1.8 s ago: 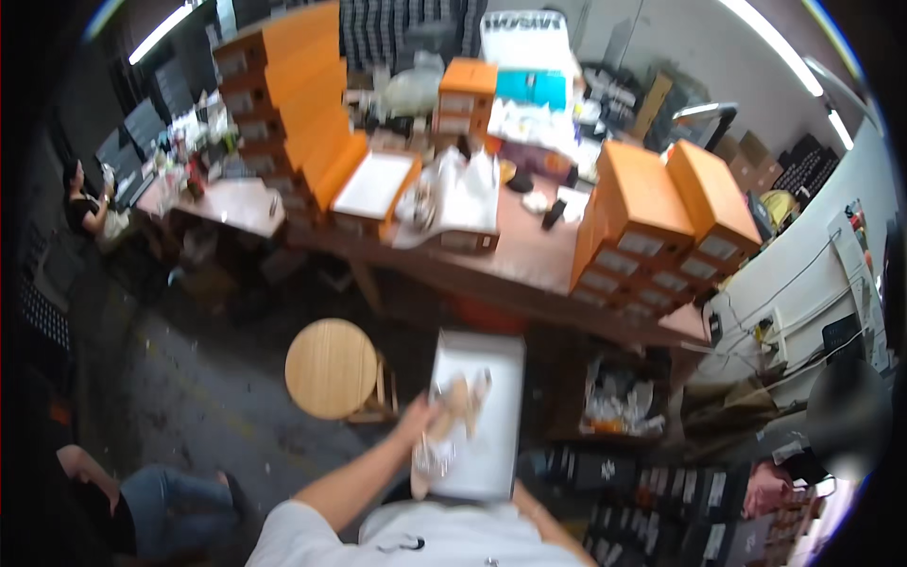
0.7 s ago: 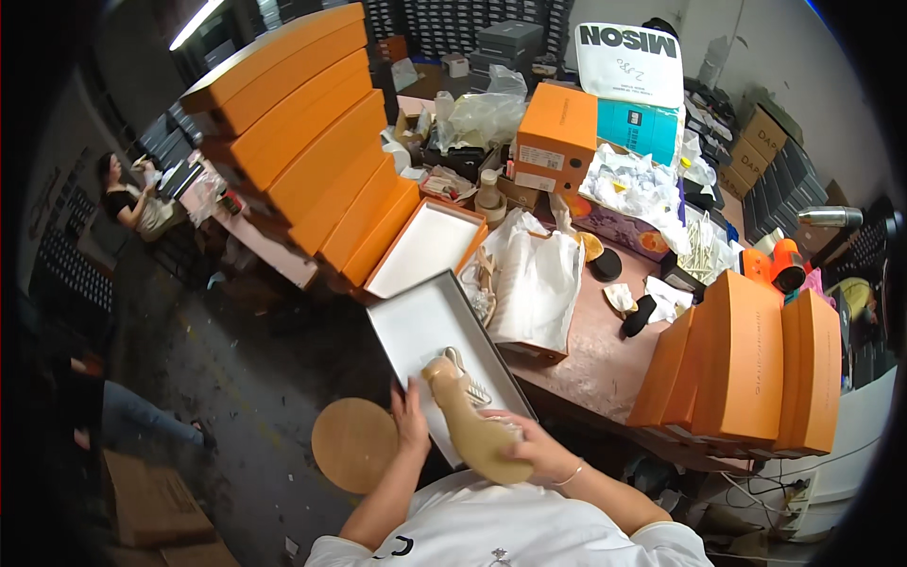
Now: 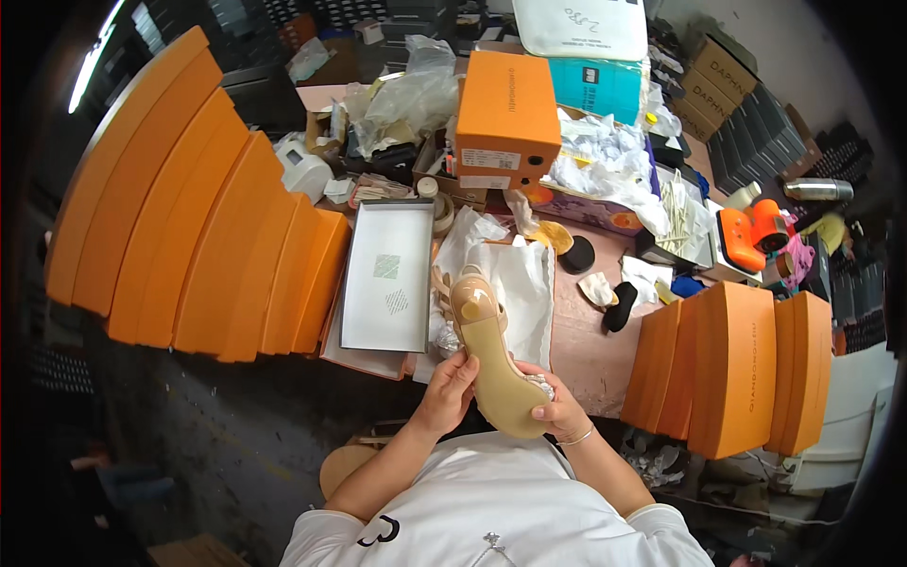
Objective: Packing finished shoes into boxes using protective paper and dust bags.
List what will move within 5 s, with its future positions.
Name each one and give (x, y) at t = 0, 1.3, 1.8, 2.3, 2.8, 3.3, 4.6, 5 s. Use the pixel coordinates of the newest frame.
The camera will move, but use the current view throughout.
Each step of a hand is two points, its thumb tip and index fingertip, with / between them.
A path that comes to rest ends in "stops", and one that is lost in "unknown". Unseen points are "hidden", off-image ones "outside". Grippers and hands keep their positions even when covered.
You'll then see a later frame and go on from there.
beige heeled sandal: (493, 357) (503, 339) (460, 327) (421, 347) (386, 327) (377, 336) (401, 297) (407, 301)
stained white cleaning cloth: (597, 289) (593, 273) (564, 311) (553, 296) (432, 263) (476, 221) (441, 194) (524, 199)
small plastic bottle with white cap: (431, 196) (431, 196) (431, 196) (431, 196) (431, 196) (431, 196) (430, 207) (458, 199)
left hand: (469, 359)/(492, 347) (487, 319)/(528, 331) (442, 301)/(484, 319) (393, 329)/(440, 334) (377, 317)/(385, 305) (368, 324)/(372, 312) (372, 280)/(400, 272) (366, 279)/(411, 279)
right hand: (534, 411)/(508, 363) (589, 281)/(588, 273) (569, 303)/(549, 297) (548, 298)/(541, 299) (424, 259)/(423, 271) (469, 227)/(472, 229) (445, 202)/(437, 175) (505, 201)/(513, 188)

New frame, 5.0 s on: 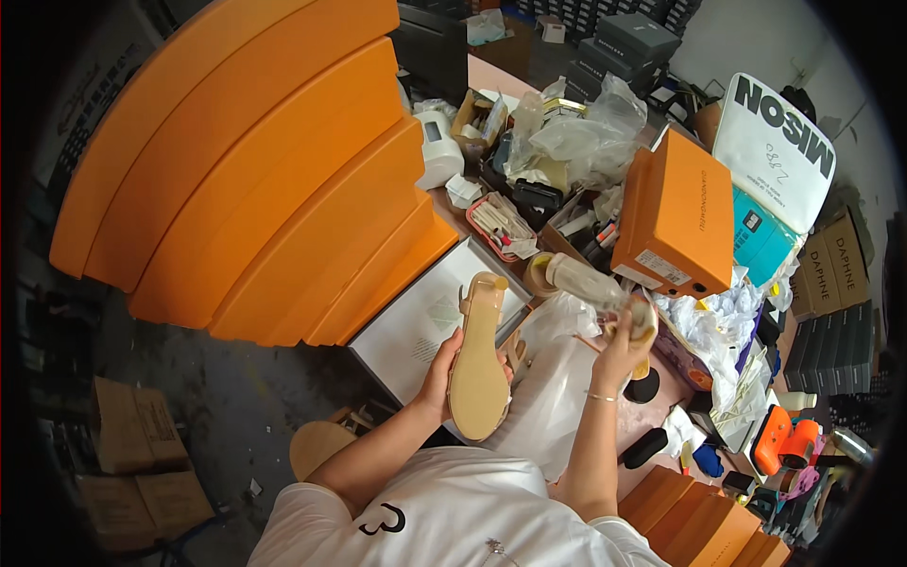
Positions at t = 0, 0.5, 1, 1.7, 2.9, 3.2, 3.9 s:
beige heeled sandal: (479, 357) (473, 364) (508, 395) (495, 422) (470, 405) (434, 301) (433, 334)
beige heeled sandal: (516, 354) (516, 354) (516, 354) (516, 354) (516, 354) (516, 354) (493, 393)
stained white cleaning cloth: (639, 323) (547, 359) (492, 448) (497, 495) (492, 407) (601, 440) (591, 454)
small plastic bottle with white cap: (581, 281) (548, 265) stops
left hand: (456, 328)/(500, 353) (453, 330)/(490, 348) (494, 377)/(520, 384) (482, 388)/(519, 402) (465, 368)/(499, 391) (445, 316)/(431, 289) (501, 384)/(505, 379)
right hand: (623, 315)/(636, 305) (544, 363)/(548, 340) (497, 450)/(494, 437) (499, 487)/(498, 484) (495, 408)/(497, 403) (597, 425)/(588, 423) (594, 439)/(580, 441)

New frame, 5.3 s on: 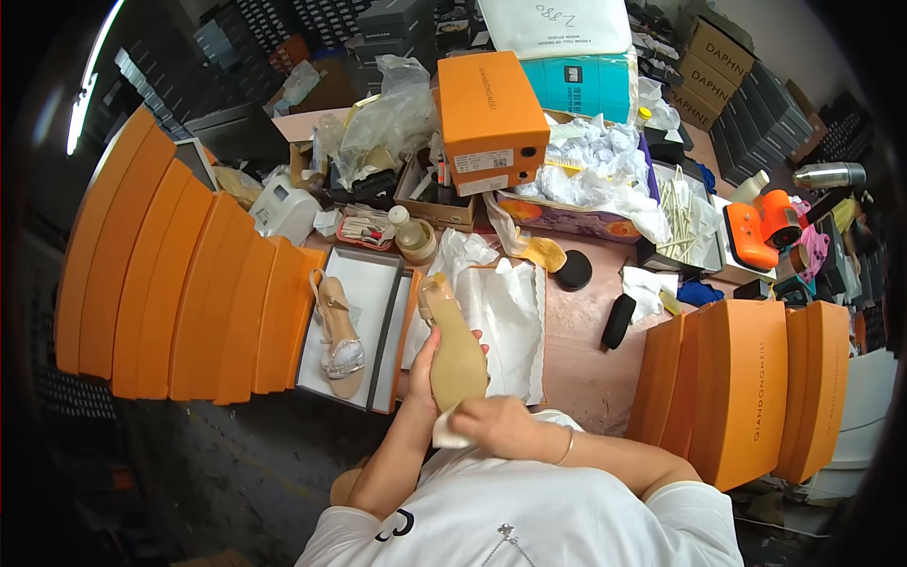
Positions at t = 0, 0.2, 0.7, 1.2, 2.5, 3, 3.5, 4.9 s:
beige heeled sandal: (453, 347) (456, 348) (465, 350) (470, 351) (460, 328) (444, 342) (455, 411) (465, 379)
stained white cleaning cloth: (451, 430) (451, 368) (465, 337) (481, 357) (566, 297) stops
left hand: (434, 326)/(475, 328) (433, 331)/(467, 327) (440, 332)/(473, 325) (450, 332)/(489, 334) (443, 335)/(488, 333) (424, 334)/(467, 329) (446, 371)/(487, 388) (459, 378)/(491, 390)
right hand: (471, 431)/(462, 427) (461, 400)/(457, 387) (476, 384)/(472, 374) (491, 388)/(490, 381) (457, 422)/(464, 368) (532, 321)/(532, 278) (473, 372)/(463, 354) (501, 406)/(479, 362)

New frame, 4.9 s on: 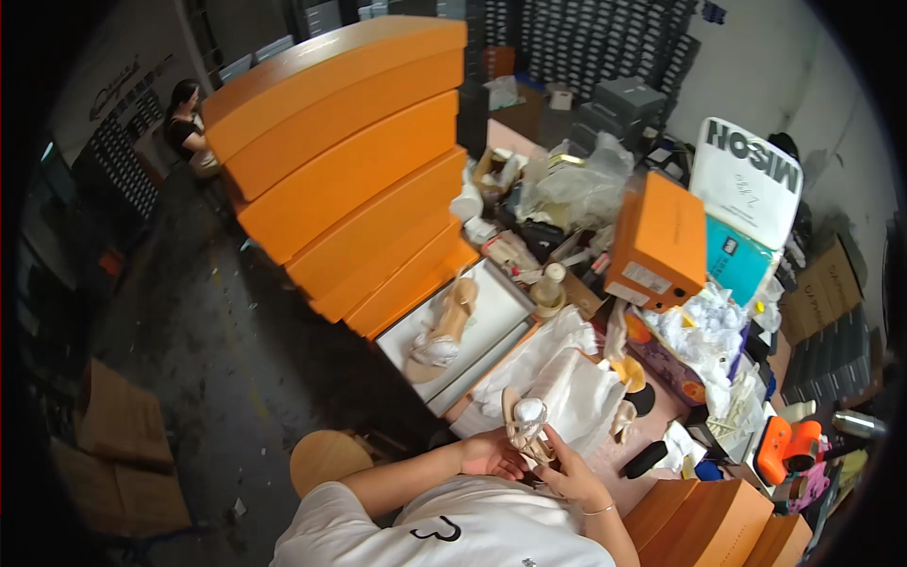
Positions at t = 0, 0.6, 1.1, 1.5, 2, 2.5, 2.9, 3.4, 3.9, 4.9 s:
beige heeled sandal: (529, 432) (595, 470) (623, 483) (620, 540) (539, 555) outside outside (540, 566) hidden hidden
white dust bag: (584, 397) (588, 410) (662, 422) (584, 462) (566, 508) (544, 520) (538, 511) (546, 517) (565, 488) (545, 482)
left hand: (511, 429)/(528, 453) (577, 384)/(586, 361) (619, 404)/(623, 399) (554, 448)/(563, 424) (500, 538)/(534, 538) (477, 516)/(486, 509) (520, 558)/(533, 549) (528, 516)/(545, 508) (508, 559)/(538, 565) (501, 471)/(508, 473)
right hand: (536, 470)/(541, 426) (588, 497)/(592, 466) (618, 507)/(616, 477) outside/(602, 538) (558, 540)/(536, 526) outside outside outside/(523, 556) (565, 504)/(558, 481) (538, 492)/(533, 475)

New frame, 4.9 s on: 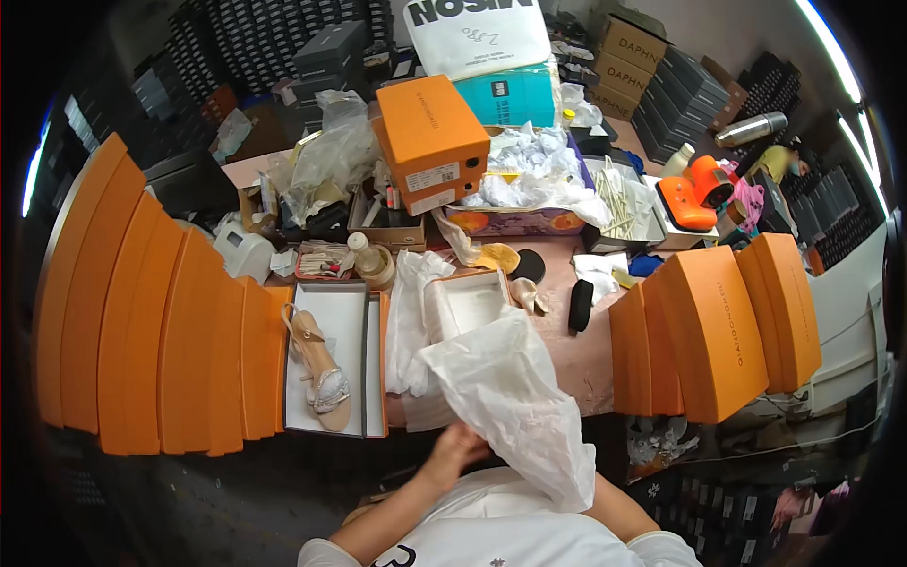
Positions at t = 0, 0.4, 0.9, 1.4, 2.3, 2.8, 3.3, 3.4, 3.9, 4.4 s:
white dust bag: (513, 401) (577, 384) (549, 384) (551, 365) stops
white ribbed protective sheet: (451, 319) (451, 319) (428, 349) (398, 354) (413, 358) (410, 344) (401, 329) (400, 332) (407, 346) (415, 364)
open orange shoebox: (469, 323) (469, 323) (469, 323) (469, 323) (473, 353) (468, 343) (529, 448) (540, 451) (503, 450) (480, 363)
small green and white packet: hidden hidden (480, 298) (480, 298) hidden hidden (571, 480) (571, 482) (565, 474) hidden
left hand: (468, 429)/(479, 422) (543, 439)/(534, 424) (412, 361)/(414, 360) (394, 395)/(365, 372) (421, 390)/(405, 374) (418, 379)/(403, 362) (409, 367)/(391, 350) (407, 365)/(393, 348) (414, 372)/(400, 355) (435, 414)/(406, 384)
right hand: (512, 417)/(495, 408) (557, 382)/(553, 374) (565, 447)/(562, 440) (425, 404)/(427, 363) (479, 318)/(473, 309) (473, 420)/(471, 413) (564, 469)/(551, 449) (569, 474)/(556, 455) (552, 473)/(538, 463) (487, 429)/(486, 423)

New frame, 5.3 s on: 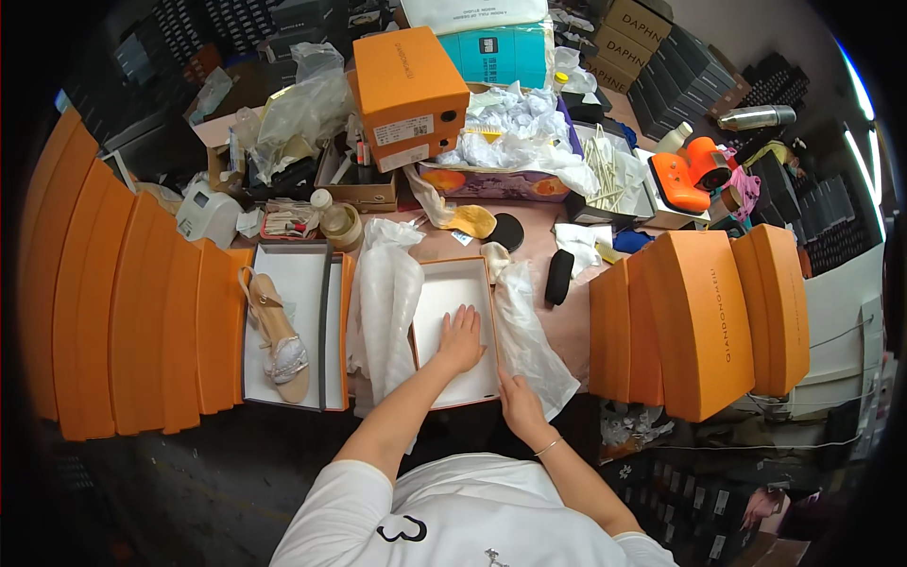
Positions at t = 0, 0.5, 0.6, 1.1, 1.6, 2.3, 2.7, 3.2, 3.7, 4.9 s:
white dust bag: (531, 337) (531, 337) (531, 337) (531, 337) (531, 337) (531, 337) (531, 337) (531, 337) (552, 322) (427, 394)
white ribbed protective sheet: (388, 323) (388, 323) (390, 326) (394, 341) (456, 337) (489, 327) (456, 338) (427, 347) (441, 352) (464, 350)
small green and white packet: hidden hidden hidden (429, 404) hidden hidden (454, 326) stops
left hand: (480, 345)/(478, 312) (458, 381)/(452, 370) (429, 383)/(412, 353) (351, 390)/(360, 385) (466, 381)/(462, 361) (478, 385)/(481, 353) (407, 395)/(403, 379) (411, 378)/(414, 353) (467, 387)/(456, 347) (408, 399)/(409, 392)
right hand: (502, 389)/(500, 368) (499, 379)/(498, 368) (490, 380)/(493, 372) (424, 379)/(416, 381) (523, 359)/(520, 350) (462, 345)/(460, 314) (446, 373)/(467, 344) (559, 390)/(580, 370) (562, 283)/(556, 284) (436, 431)/(474, 357)

